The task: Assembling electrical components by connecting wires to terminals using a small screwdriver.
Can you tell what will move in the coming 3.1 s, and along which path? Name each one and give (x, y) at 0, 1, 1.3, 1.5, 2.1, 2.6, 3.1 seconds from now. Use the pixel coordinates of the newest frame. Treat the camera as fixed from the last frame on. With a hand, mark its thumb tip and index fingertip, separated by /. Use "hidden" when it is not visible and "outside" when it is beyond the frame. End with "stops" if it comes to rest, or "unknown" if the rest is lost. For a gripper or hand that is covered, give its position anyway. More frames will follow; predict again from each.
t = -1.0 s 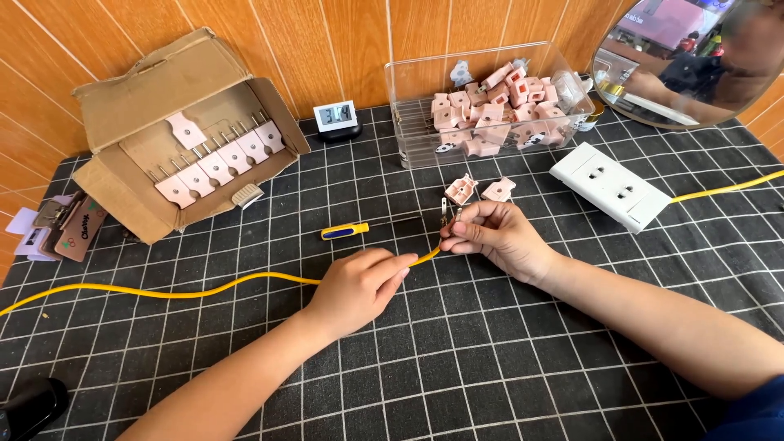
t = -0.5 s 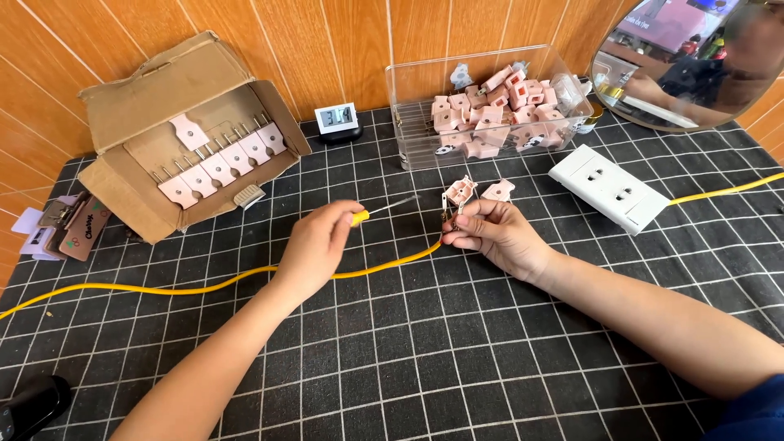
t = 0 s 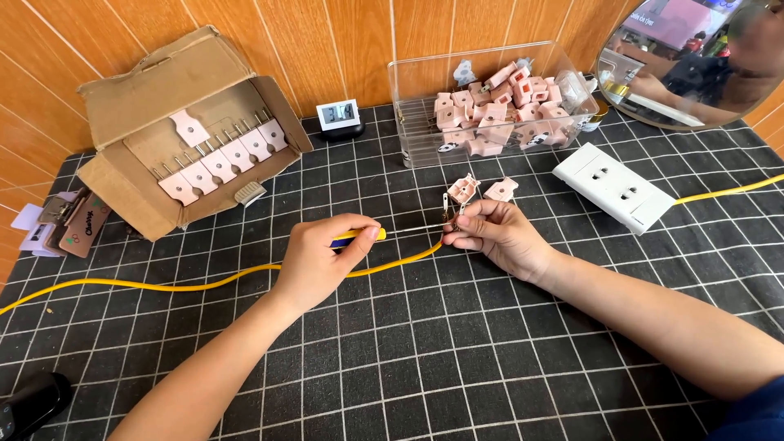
yellow and blue screwdriver: (379, 234) (384, 239) (385, 237) (388, 239) (381, 235) (354, 224) (354, 224)
left hand: (376, 229)/(381, 227) (378, 237)/(384, 228) (382, 239)/(389, 236) (384, 243)/(392, 242) (377, 241)/(386, 227) (411, 270)/(410, 263) (411, 269)/(412, 268)
right hand: (460, 219)/(457, 219) (458, 223)/(454, 223) (457, 221)/(454, 221) (458, 221)/(455, 221) (459, 215)/(455, 220) (459, 229)/(454, 228) (488, 200)/(493, 170)

